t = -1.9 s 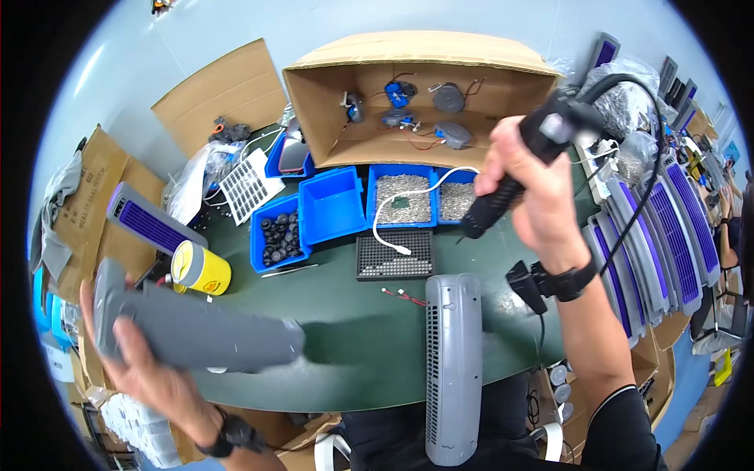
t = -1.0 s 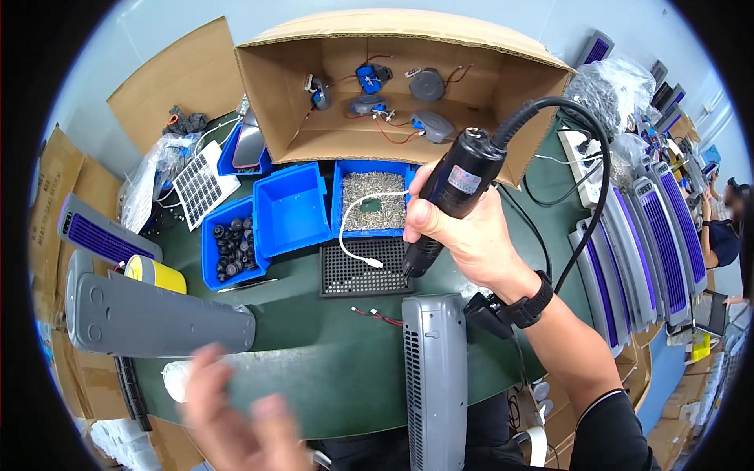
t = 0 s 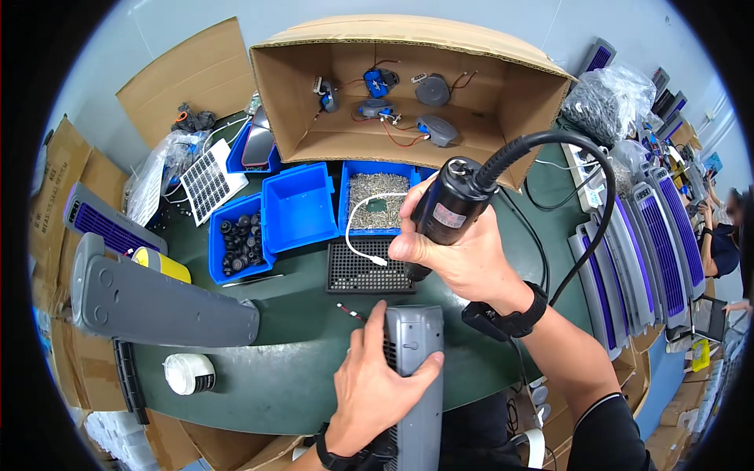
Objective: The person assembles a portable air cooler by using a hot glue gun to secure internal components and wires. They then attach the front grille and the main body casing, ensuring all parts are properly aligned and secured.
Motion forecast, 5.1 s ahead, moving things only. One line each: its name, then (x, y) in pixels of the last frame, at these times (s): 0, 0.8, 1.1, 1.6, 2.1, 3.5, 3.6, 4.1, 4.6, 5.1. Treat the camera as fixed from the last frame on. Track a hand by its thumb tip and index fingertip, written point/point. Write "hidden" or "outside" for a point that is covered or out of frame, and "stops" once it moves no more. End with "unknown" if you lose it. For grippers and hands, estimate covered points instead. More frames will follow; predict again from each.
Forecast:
black electric screwdriver: (444, 214) (470, 222) (509, 251) (453, 272) (449, 273) (417, 175) (420, 175) (393, 178) (481, 155) (434, 306)
gray cooler body casing with fan and red wires: (415, 391) (405, 391) (405, 393) (405, 401) (406, 402) (402, 384) (403, 383) (411, 404) (420, 426) (416, 432)
left hand: (435, 358)/(376, 306) (424, 351)/(369, 297) (424, 349)/(371, 291) (426, 348)/(380, 295) (426, 348)/(386, 296) (431, 417)/(357, 348) (432, 416)/(357, 348) (433, 429)/(365, 376) (452, 436)/(386, 396) (450, 434)/(381, 396)
right hand: (382, 250)/(404, 212) (391, 264)/(405, 220) (405, 315)/(421, 232) (339, 358)/(366, 275) (332, 359)/(362, 280) (366, 190)/(380, 172) (366, 189)/(380, 172) (335, 204)/(360, 186) (435, 120)/(409, 134) (381, 341)/(358, 310)

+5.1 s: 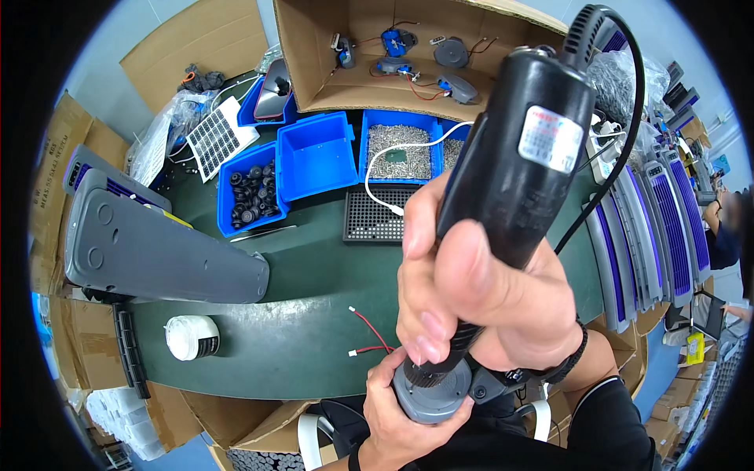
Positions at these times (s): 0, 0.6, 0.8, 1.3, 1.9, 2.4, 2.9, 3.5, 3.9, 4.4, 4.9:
black electric screwdriver: (501, 212) (542, 248) (571, 265) (565, 143) (475, 146) (495, 147) (635, 268) (693, 337) (591, 220) (573, 211) (578, 252)
gray cooler body casing with fan and red wires: (431, 394) (430, 390) (429, 388) (428, 384) (426, 388) (426, 387) (425, 384) (421, 383) (420, 380) (408, 334) (396, 291)
left hand: (468, 396)/(400, 353) (460, 404)/(399, 355) (460, 402)/(401, 353) (464, 396)/(396, 350) (463, 399)/(395, 353) (463, 398)/(396, 352) (464, 396)/(396, 350) (461, 393)/(397, 349) (454, 394)/(392, 348) (346, 429)/(286, 350) (298, 320)/(268, 274)
right hand: (462, 234)/(402, 233) (395, 463)/(388, 328) outside/(391, 364) (480, 153)/(467, 131) (415, 156)/(427, 146) (423, 161)/(440, 146) (631, 289)/(536, 258) (675, 364)/(563, 321) (598, 193)/(580, 184) (537, 267)/(550, 222) (682, 270)/(699, 266)

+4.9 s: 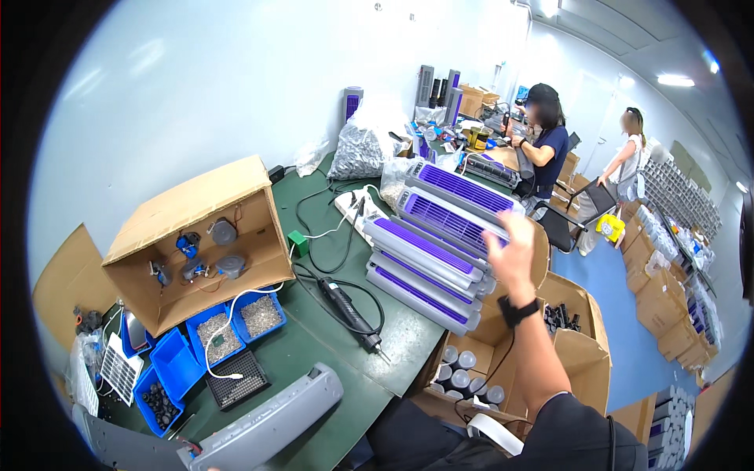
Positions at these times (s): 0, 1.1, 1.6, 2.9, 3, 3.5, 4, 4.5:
gray cooler body casing with fan and red wires: (269, 424) (231, 445) stops
gray front panel with purple grille: (464, 188) (424, 257) (296, 398) (292, 325) (290, 325) (284, 340) (274, 339) (279, 350)
left hand: (215, 462)/(192, 447) outside/(249, 450) (352, 444)/(316, 428) (268, 454)/(259, 441) (264, 461)/(257, 451) outside outside (255, 467)/(254, 463)
right hand: (490, 235)/(503, 215) (525, 264)/(530, 262) (384, 468)/(352, 374) (298, 426)/(284, 372) (293, 429)/(281, 372) (305, 452)/(289, 395) (287, 454)/(264, 395) (280, 459)/(261, 367)

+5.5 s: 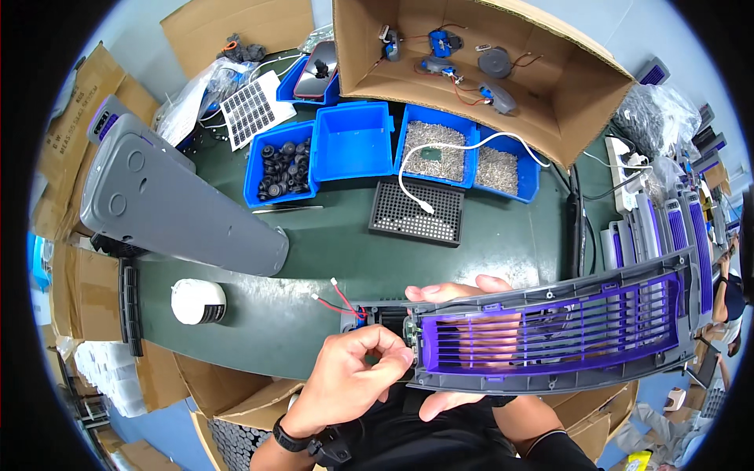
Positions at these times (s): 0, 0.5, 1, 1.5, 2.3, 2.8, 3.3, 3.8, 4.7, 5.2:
gray front panel with purple grille: (554, 330) (550, 326) (546, 317) (553, 315) (556, 314) (555, 311) (555, 314) (536, 391) (544, 312) (545, 307)
left hand: (408, 352)/(404, 360) (406, 360)/(397, 363) (411, 350)/(404, 357) (407, 343)/(396, 333) (344, 355)/(330, 346) (346, 305)/(322, 271) (390, 327)/(398, 320) (393, 342)/(396, 315) (360, 338)/(337, 294) (367, 315)/(364, 310)
right hand: (432, 432)/(470, 276) (431, 432)/(457, 280) (440, 427)/(469, 272) (446, 420)/(481, 265) (430, 417)/(475, 268) (423, 410)/(472, 268) (424, 413)/(473, 268) (394, 417)/(460, 308) (414, 403)/(465, 260) (417, 405)/(466, 260)

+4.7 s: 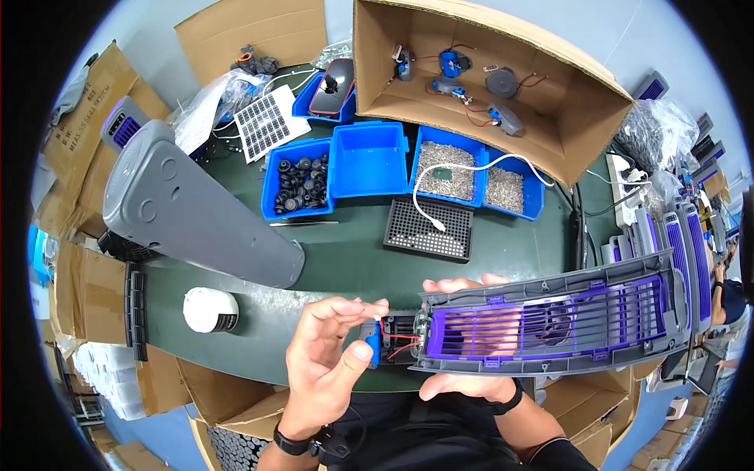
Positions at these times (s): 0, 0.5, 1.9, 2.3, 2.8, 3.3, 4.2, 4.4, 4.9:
gray front panel with purple grille: (550, 321) (551, 317) (546, 322) (541, 341) (534, 407) (488, 333) (464, 318) (479, 319) (472, 317)
white charging cable: (454, 166) (454, 166) (454, 166) (454, 166) (454, 166) (454, 166) (477, 174) (566, 235) (547, 236)
left hand: (379, 348)/(357, 306) (385, 327)/(381, 322) (398, 340)/(406, 337) (415, 338)/(399, 331) (467, 442)/(481, 421) (431, 357)/(433, 336) (453, 325)/(441, 306) (460, 331)/(445, 310) (457, 331)/(440, 311)
right hand: (429, 409)/(478, 275) (431, 411)/(478, 275) (442, 425)/(474, 287) (430, 428)/(467, 292) (471, 372)/(478, 327) (516, 306)/(528, 266) (500, 256)/(497, 251) (562, 313)/(578, 309) (554, 310)/(563, 307)

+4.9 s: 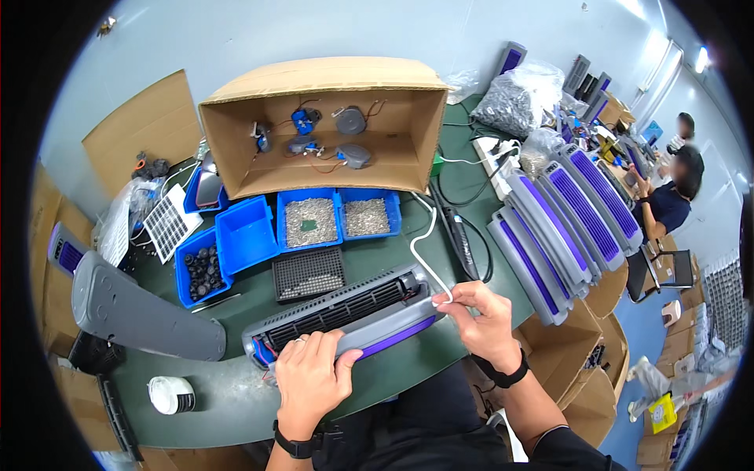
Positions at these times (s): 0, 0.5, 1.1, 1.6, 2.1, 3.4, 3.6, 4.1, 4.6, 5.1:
gray front panel with purple grille: (368, 336) (363, 339) (359, 341) (359, 336) (365, 336) (372, 355) (370, 354) (369, 355) (370, 355) (367, 347)
white charging cable: (415, 243) (425, 243) (435, 238) (339, 177) (317, 217) stops
left hand: (359, 352)/(338, 340) (363, 350)/(344, 334) (365, 348)/(347, 334) (360, 345)/(342, 330) (359, 348)/(338, 337) (383, 366)/(360, 342) (383, 365)/(360, 341) (382, 364)/(359, 340) (382, 365)/(360, 341) (370, 355)/(350, 338)
right hand: (446, 303)/(450, 297) (449, 303)/(446, 298) (454, 301)/(453, 296) (361, 238)/(363, 215) (425, 302)/(431, 290) (449, 320)/(443, 313) (450, 321)/(443, 311) (448, 320)/(442, 313) (449, 322)/(442, 314) (480, 338)/(482, 300)

